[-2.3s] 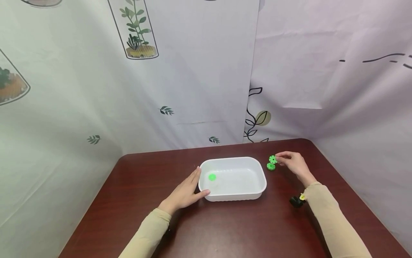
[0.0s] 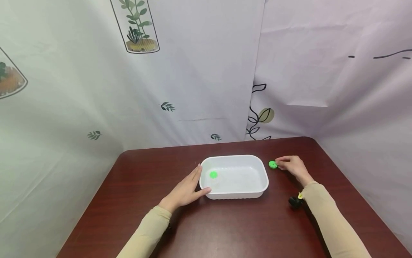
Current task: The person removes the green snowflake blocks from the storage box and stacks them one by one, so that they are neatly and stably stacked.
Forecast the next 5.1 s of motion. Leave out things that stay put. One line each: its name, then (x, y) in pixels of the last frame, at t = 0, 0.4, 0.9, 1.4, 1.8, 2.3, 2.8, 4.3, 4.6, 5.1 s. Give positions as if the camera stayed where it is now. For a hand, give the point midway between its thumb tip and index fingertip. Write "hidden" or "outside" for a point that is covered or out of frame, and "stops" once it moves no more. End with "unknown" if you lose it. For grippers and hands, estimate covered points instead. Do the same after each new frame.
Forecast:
green snowflake block: (214, 175) (214, 175) (214, 175) (214, 175) (214, 175) (214, 175) (213, 177) (216, 171) (217, 162) (241, 145)
right hand: (275, 162) (276, 159) (267, 146) (242, 143) (222, 160) (215, 174) (211, 180) (213, 172) (215, 163) (240, 144)

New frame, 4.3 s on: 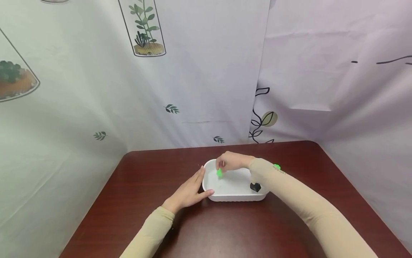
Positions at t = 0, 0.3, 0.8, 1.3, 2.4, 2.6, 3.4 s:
green snowflake block: (220, 173) (220, 163) (244, 147) (264, 146) (275, 161) stops
right hand: (216, 173) (218, 165) (243, 146) (265, 145) (278, 160) (278, 162) unknown

